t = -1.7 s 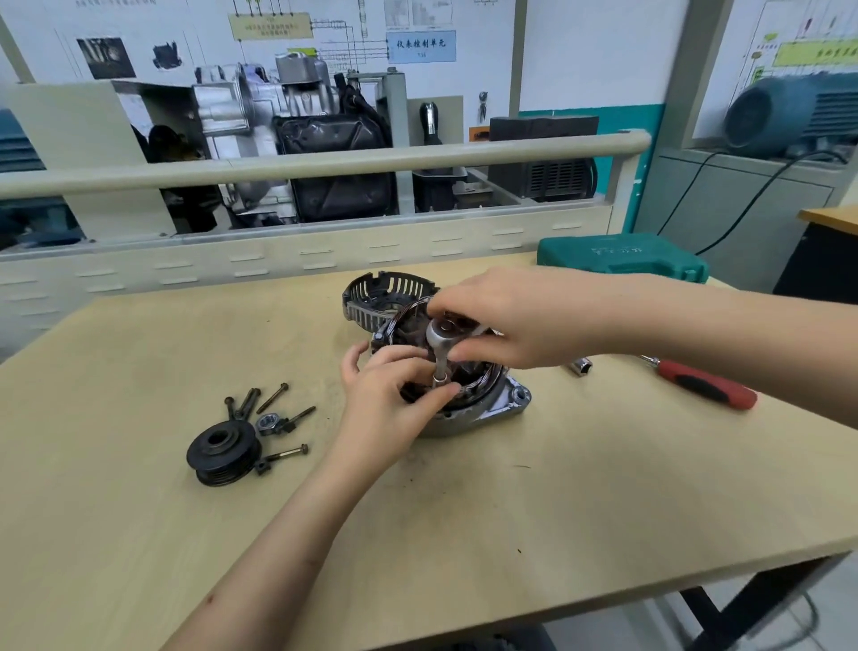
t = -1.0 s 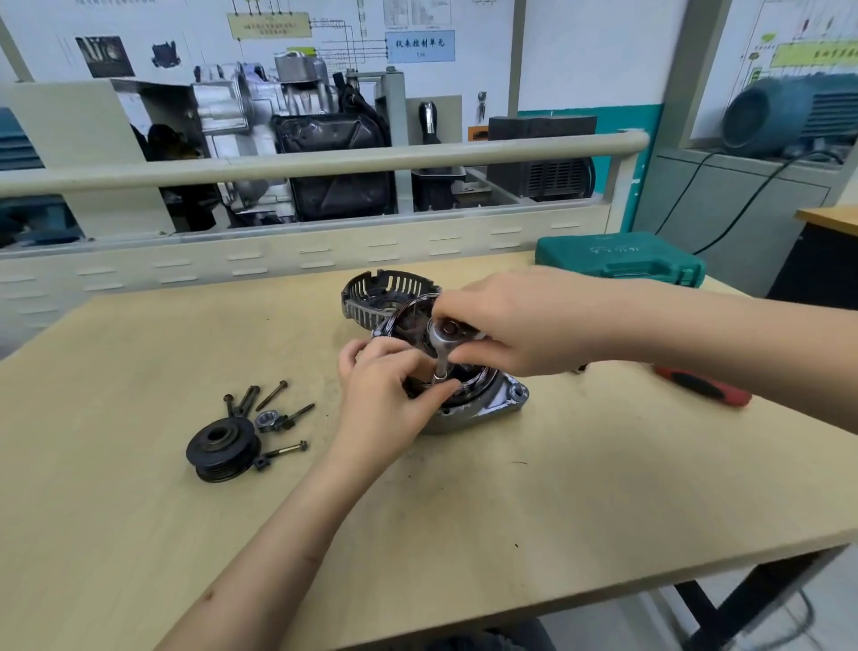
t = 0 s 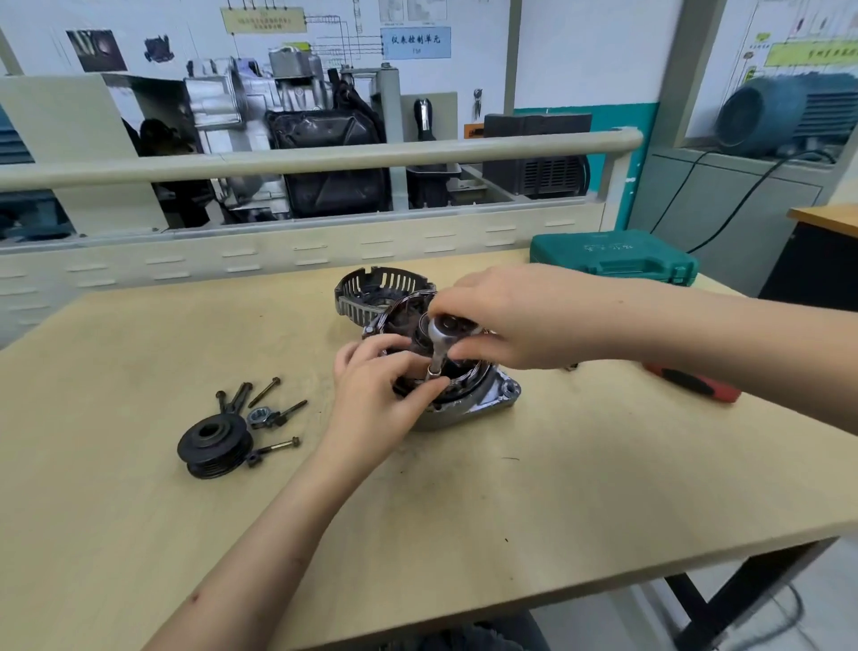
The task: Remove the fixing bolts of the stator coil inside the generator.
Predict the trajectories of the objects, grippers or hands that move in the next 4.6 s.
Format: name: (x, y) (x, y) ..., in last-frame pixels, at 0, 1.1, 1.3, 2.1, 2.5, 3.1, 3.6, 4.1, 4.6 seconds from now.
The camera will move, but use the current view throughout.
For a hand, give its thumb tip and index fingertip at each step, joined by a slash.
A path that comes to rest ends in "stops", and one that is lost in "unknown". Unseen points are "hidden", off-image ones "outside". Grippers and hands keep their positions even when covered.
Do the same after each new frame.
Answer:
ratchet wrench with green and black handle: (449, 329) (540, 376) (553, 369) (571, 363) (477, 338) (463, 346) (444, 328) (443, 325) (521, 373)
left hand: (448, 376)/(434, 370) (434, 399)/(416, 391) (441, 422)/(405, 422) (431, 391)/(412, 416) (434, 412)/(406, 411) (435, 413)/(415, 404) (435, 372)/(426, 378) (448, 370)/(440, 364) (447, 378)/(431, 380)
right hand: (435, 346)/(447, 323) (432, 345)/(445, 319) (450, 328)/(457, 305) (477, 334)/(470, 311) (450, 354)/(443, 326) (443, 361)/(427, 336) (411, 350)/(454, 321) (425, 343)/(446, 321) (414, 356)/(456, 323)

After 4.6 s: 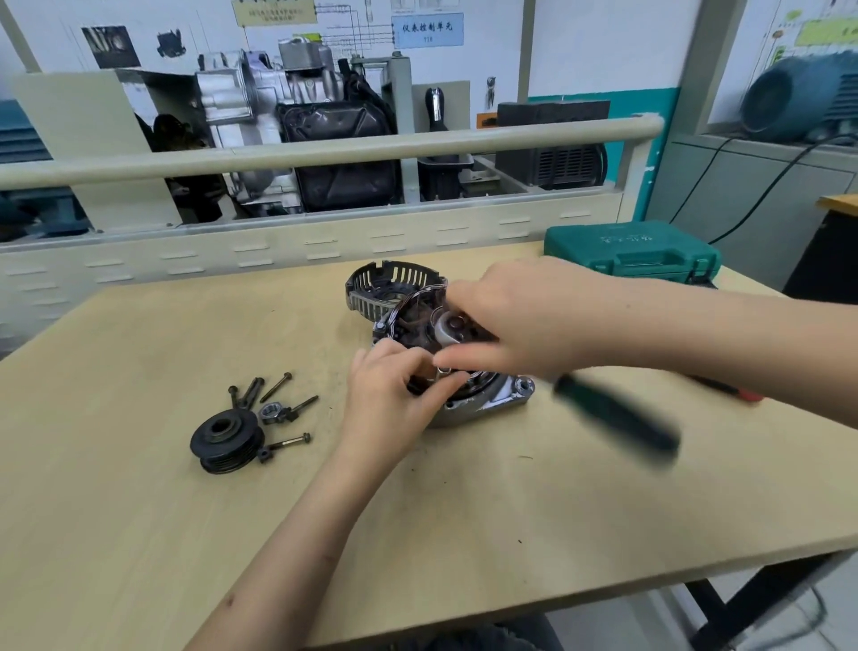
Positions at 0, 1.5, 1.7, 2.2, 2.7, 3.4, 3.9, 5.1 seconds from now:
ratchet wrench with green and black handle: (536, 372) (457, 329) (522, 389) (590, 371) (600, 359) (612, 387) (597, 371) (484, 273)
dark fixing bolt with clamp: hidden hidden hidden (441, 393) (321, 366) (320, 403) (320, 427) (320, 427)
left hand: (459, 376)/(442, 377) (459, 374)/(444, 362) (467, 379)/(436, 386) (448, 403)/(429, 403) (321, 366)/(321, 366) (396, 375)/(358, 328) (450, 434)/(402, 367) (401, 391)/(404, 375)
right hand: (424, 354)/(468, 319) (442, 341)/(445, 320) (434, 345)/(477, 333) (520, 335)/(509, 318) (542, 322)/(526, 307) (560, 357)/(537, 338) (547, 334)/(521, 318) (453, 277)/(431, 263)

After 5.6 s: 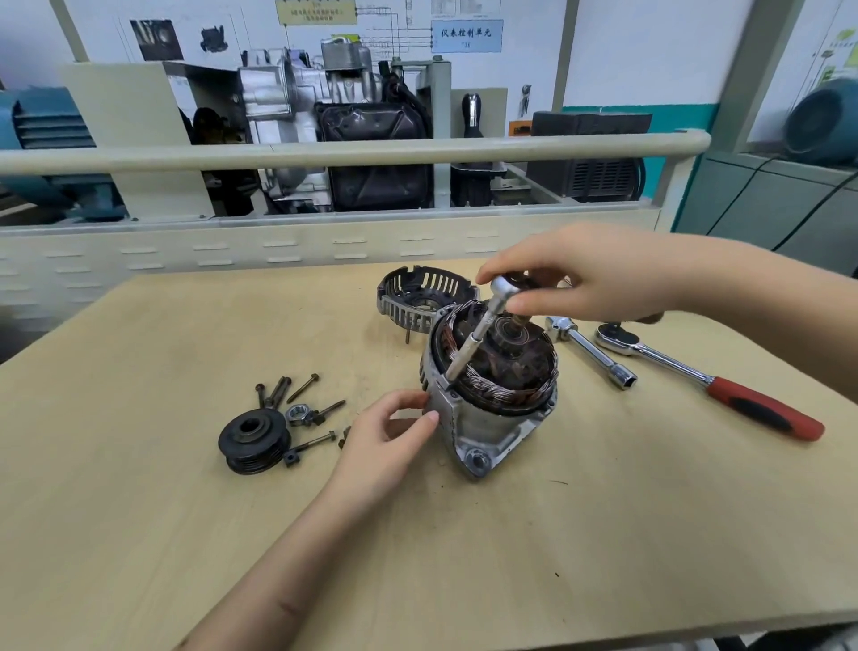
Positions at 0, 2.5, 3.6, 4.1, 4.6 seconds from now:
ratchet wrench with green and black handle: (516, 286) (472, 305) (501, 302) (545, 367) (497, 300)
left hand: (434, 411)/(438, 395) (430, 311)/(456, 319) (473, 360)/(475, 344) (484, 360)/(470, 354) (483, 359)/(473, 343)
right hand: (497, 301)/(459, 278) (446, 325)/(449, 311) (485, 327)/(485, 310) (457, 322)/(509, 311) (482, 325)/(489, 304)

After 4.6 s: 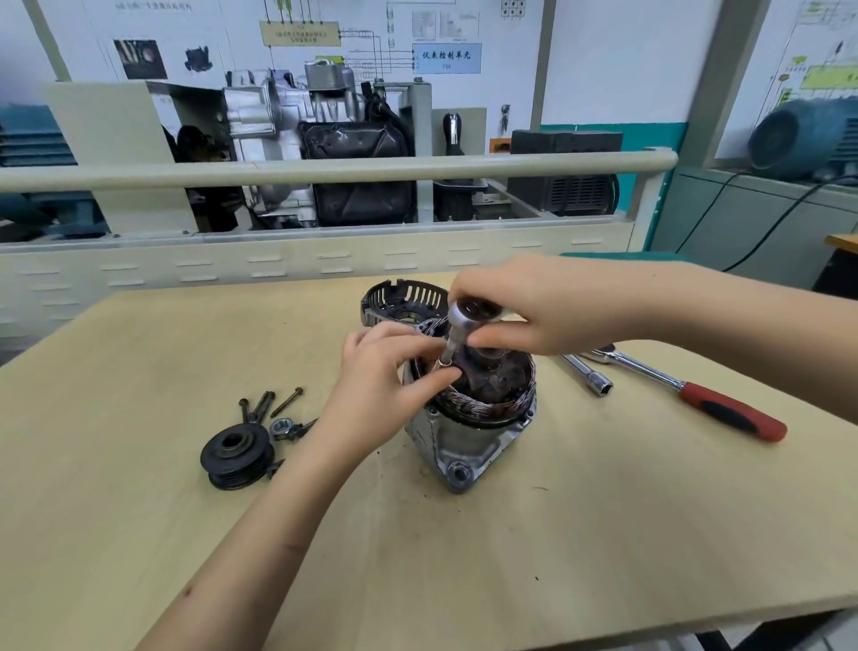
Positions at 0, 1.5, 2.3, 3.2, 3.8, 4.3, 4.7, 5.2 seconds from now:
ratchet wrench with green and black handle: (473, 311) (461, 302) (471, 304) (469, 304) (543, 342) (474, 311) stops
right hand: (459, 335)/(465, 316) (447, 323)/(455, 307) (452, 323)/(470, 307) (446, 324)/(456, 316) (440, 315)/(470, 303) (450, 326)/(467, 313) (451, 320)/(449, 306) (439, 322)/(457, 311)

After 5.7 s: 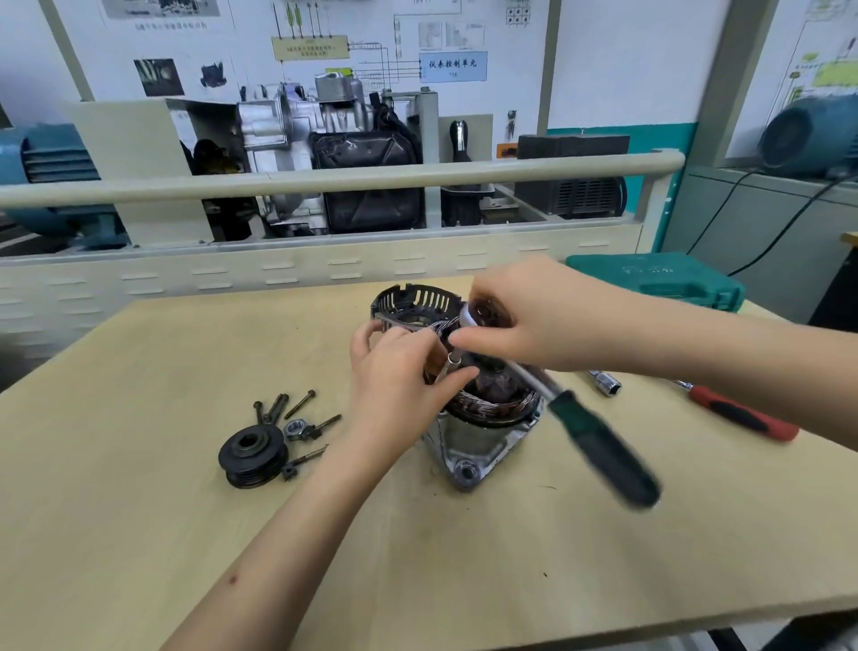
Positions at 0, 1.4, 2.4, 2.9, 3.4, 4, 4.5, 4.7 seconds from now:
ratchet wrench with green and black handle: (531, 377) (553, 340) (496, 290) (493, 287) (554, 339) (506, 291) (562, 348) (582, 333)
left hand: (474, 363)/(441, 362) (449, 372)/(455, 359) (464, 355)/(467, 336) (475, 346)/(457, 352) (484, 350)/(467, 344) (477, 353)/(464, 353) (487, 354)/(451, 350) (462, 372)/(444, 352)
right hand: (439, 327)/(472, 322) (468, 312)/(443, 268) (459, 301)/(500, 298) (469, 295)/(486, 290) (467, 295)/(502, 304) (472, 303)/(492, 298) (468, 298)/(499, 302) (507, 278)/(524, 294)

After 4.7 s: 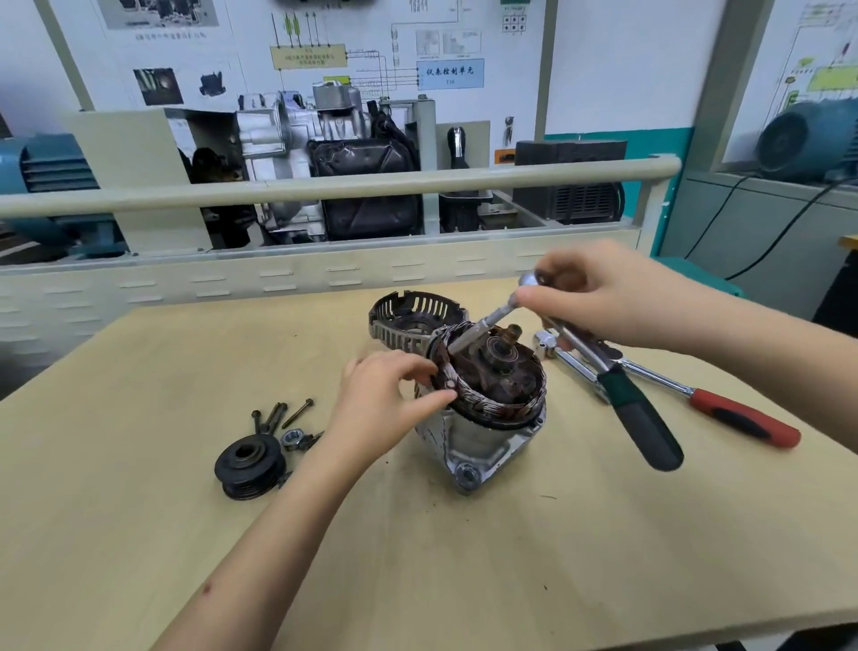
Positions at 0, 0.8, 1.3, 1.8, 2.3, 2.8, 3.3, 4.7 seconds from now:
ratchet wrench with green and black handle: (581, 342) (667, 414) (616, 500) (612, 527) (630, 487) (647, 409) (657, 404) (640, 423)
long dark fixing bolt: (449, 385) (331, 375) (357, 444) (382, 380) stops
left hand: (460, 381)/(442, 361) (335, 348)/(340, 352) (346, 429)/(348, 427) (353, 437)/(351, 438) (363, 444)/(359, 442) (496, 434)/(446, 332) (457, 433)/(436, 334) (464, 441)/(441, 326)
right hand: (504, 287)/(521, 303) (640, 359)/(608, 363) (585, 456)/(563, 457) (569, 481)/(558, 498) (588, 436)/(582, 444) (606, 367)/(599, 369) (623, 357)/(624, 359) (490, 438)/(494, 331)

